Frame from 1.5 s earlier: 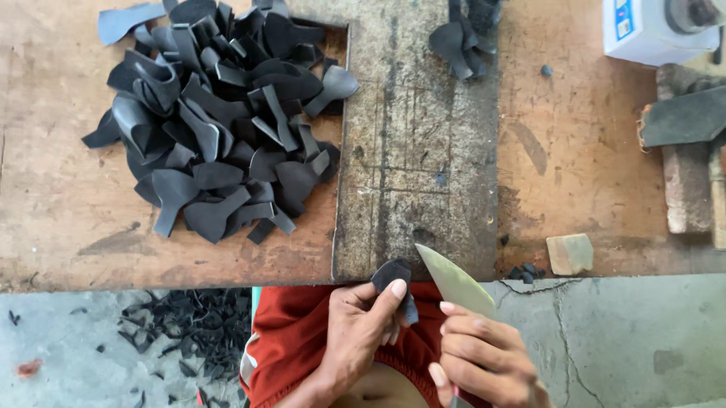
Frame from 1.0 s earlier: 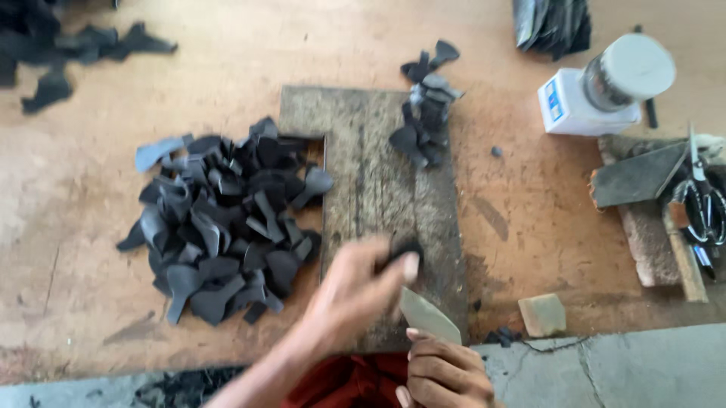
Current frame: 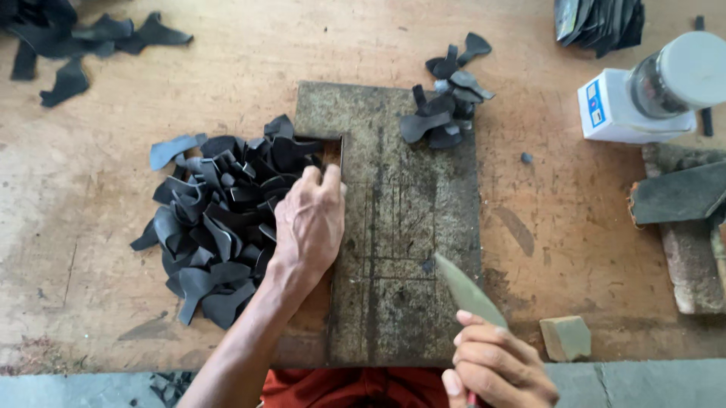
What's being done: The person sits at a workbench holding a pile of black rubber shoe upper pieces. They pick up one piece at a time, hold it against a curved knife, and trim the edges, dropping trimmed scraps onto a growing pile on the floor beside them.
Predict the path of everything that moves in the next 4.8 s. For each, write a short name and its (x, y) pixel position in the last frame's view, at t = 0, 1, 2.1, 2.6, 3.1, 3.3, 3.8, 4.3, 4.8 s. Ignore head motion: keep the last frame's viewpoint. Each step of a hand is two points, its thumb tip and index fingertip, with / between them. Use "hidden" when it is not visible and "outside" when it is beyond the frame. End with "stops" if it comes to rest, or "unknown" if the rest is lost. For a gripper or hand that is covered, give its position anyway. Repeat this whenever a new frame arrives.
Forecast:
curved knife with red grip: (471, 295) (505, 352) (423, 392) (423, 395) (408, 383) (388, 366) (418, 381) (417, 336) (421, 393)
black rubber shoe piece: (322, 172) (427, 365) (383, 353) (384, 357) (387, 352) (394, 337) (388, 355) (396, 352) (382, 361)
left hand: (339, 186)/(329, 168) (431, 378)/(429, 372) (389, 357)/(403, 372) (390, 356)/(402, 377) (397, 359)/(401, 381) (393, 363)/(403, 376) (396, 358)/(399, 385) (396, 364)/(403, 387) (393, 362)/(405, 369)
right hand: (451, 359)/(457, 362) outside outside outside outside outside outside outside outside

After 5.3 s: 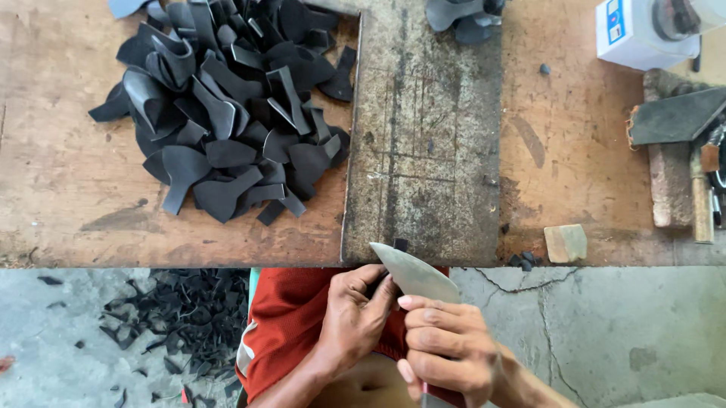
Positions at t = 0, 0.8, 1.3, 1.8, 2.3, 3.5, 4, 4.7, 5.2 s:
curved knife with red grip: (416, 277) (421, 280) (411, 240) (438, 290) (429, 282) (405, 264) (427, 280) (388, 213) (446, 285)
left hand: (396, 276)/(405, 286) (396, 275)/(404, 283) (397, 282)/(409, 285) (402, 271)/(415, 281) (402, 271)/(409, 283) (399, 289)/(408, 289) (399, 275)/(412, 277) (393, 303)/(402, 295) (400, 269)/(410, 282)
right hand: (398, 358)/(417, 359) (394, 360)/(411, 362) (390, 324)/(405, 325) (411, 367)/(432, 370) (409, 357)/(425, 364) (365, 352)/(388, 342) (397, 353)/(412, 357) (354, 310)/(367, 294) (424, 366)/(442, 367)

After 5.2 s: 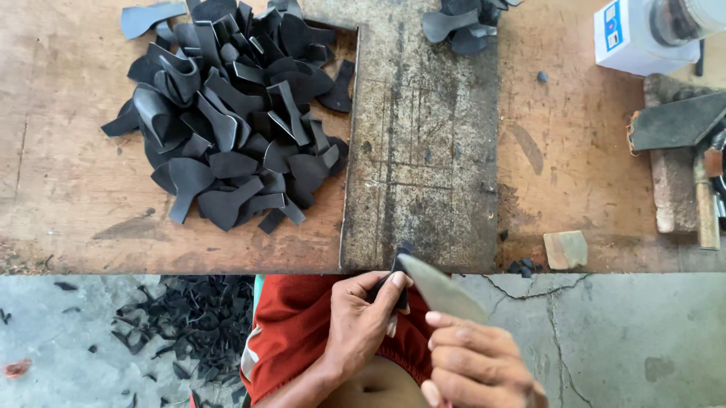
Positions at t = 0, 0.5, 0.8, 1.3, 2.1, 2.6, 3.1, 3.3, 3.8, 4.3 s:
curved knife with red grip: (444, 292) (433, 291) (422, 245) (461, 273) (429, 304) (428, 294) (429, 293) (424, 288) (396, 272) (430, 288)
black rubber shoe piece: (399, 263) (395, 269) (387, 288) (401, 286) (369, 270) (374, 265) (377, 264) (376, 264) (368, 276) (374, 268)
left hand: (400, 276)/(410, 289) (402, 280)/(409, 291) (405, 283)/(414, 288) (400, 283)/(405, 297) (381, 281)/(389, 282) (387, 271)/(402, 284) (395, 272)/(398, 292) (395, 272)/(396, 296) (391, 285)/(393, 297) (391, 277)/(396, 300)
right hand: (421, 372)/(439, 374) (403, 370)/(423, 373) (387, 336)/(403, 324) (433, 340)/(445, 343) (399, 388)/(425, 385) (393, 366)/(410, 369) (406, 366)/(424, 371) (403, 362)/(422, 370) (375, 364)/(394, 354) (410, 364)/(424, 367)

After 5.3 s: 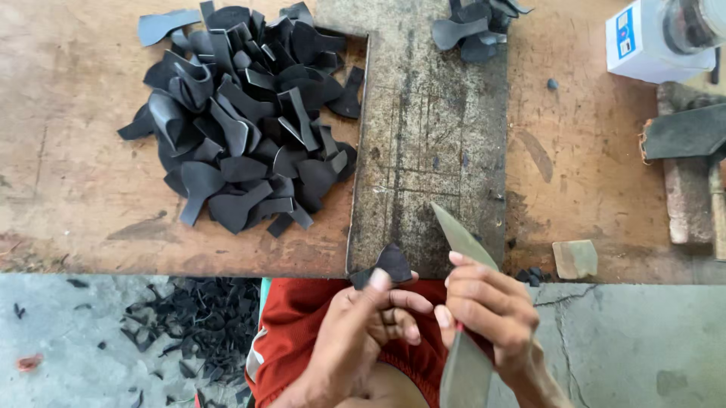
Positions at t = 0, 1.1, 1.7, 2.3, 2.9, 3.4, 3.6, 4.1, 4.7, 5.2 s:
curved knife with red grip: (464, 243) (425, 286) (431, 292) (431, 294) (430, 298) (408, 283) (390, 273) (408, 282) (406, 277) (400, 263)
black rubber shoe piece: (387, 266) (390, 256) (386, 270) (386, 270) (388, 266) (385, 275) (395, 257) (383, 278) (381, 280) (377, 278)
left hand: (380, 272)/(417, 301) (394, 283)/(404, 301) (403, 292)/(416, 316) (394, 273)/(405, 296) (397, 272)/(401, 302) (397, 283)/(403, 303) (392, 293)/(401, 300) (396, 283)/(402, 305) (393, 287)/(399, 307) (392, 284)/(394, 306)
right hand: (436, 299)/(446, 301) (402, 363)/(417, 364) (402, 371)/(420, 372) (400, 373)/(416, 371) (399, 373)/(418, 380) (387, 372)/(403, 369) (367, 369)/(384, 354) (385, 369)/(402, 365) (388, 367)/(403, 364) (372, 359)/(395, 345)

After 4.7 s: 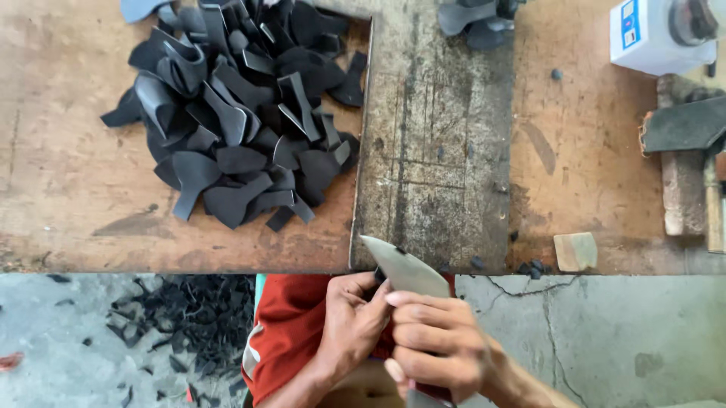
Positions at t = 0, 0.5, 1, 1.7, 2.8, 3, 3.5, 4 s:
curved knife with red grip: (408, 271) (403, 257) (467, 252) (480, 263) (622, 305) (602, 287) (608, 291) (597, 288)
black rubber shoe piece: (380, 273) (376, 271) (389, 278) (470, 83) stops
left hand: (393, 280)/(399, 300) (391, 278)/(393, 299) (398, 283)/(398, 297) (443, 155)/(449, 115) (533, 302)/(550, 266) (519, 308)/(540, 271) (509, 307)/(539, 274) (503, 307)/(536, 273)
right hand: (391, 363)/(407, 359) (375, 355)/(399, 341) (445, 316)/(454, 323) (455, 336)/(471, 333) (582, 342)/(597, 352) (573, 330)/(585, 335) (587, 339)/(593, 343) (584, 341)/(591, 344)

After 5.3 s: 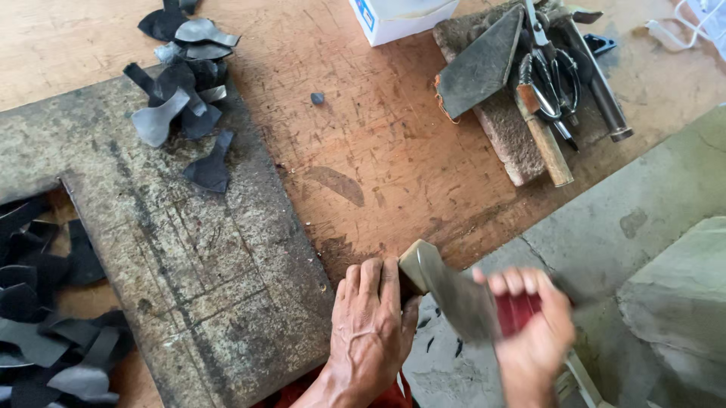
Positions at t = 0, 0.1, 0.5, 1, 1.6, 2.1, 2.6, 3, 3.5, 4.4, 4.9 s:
curved knife with red grip: (456, 295) (447, 257) (481, 283) (441, 275) (456, 261) (422, 231) (316, 290) (266, 340) (283, 391) (275, 403) (279, 395)
black rubber shoe piece: (62, 383) (62, 383) (62, 383) (62, 383) (62, 383) (62, 383) (44, 381) (236, 407) (253, 399) (243, 402) outside
left hand: (416, 305)/(394, 261) (417, 304)/(395, 260) (404, 317)/(394, 268) (399, 319)/(397, 273) (396, 326)/(400, 279) (231, 333)/(213, 298) (106, 346)/(68, 327) (246, 374)/(264, 369) (253, 365)/(275, 367) (254, 359)/(277, 360) (255, 366)/(270, 372)
right hand: (551, 280)/(536, 289) (531, 243)/(517, 252) (490, 344)/(493, 349) (459, 313)/(445, 316) (547, 249)/(530, 261) (496, 233)/(493, 229) (380, 247)/(368, 239) (328, 401)/(336, 397) outside outside outside

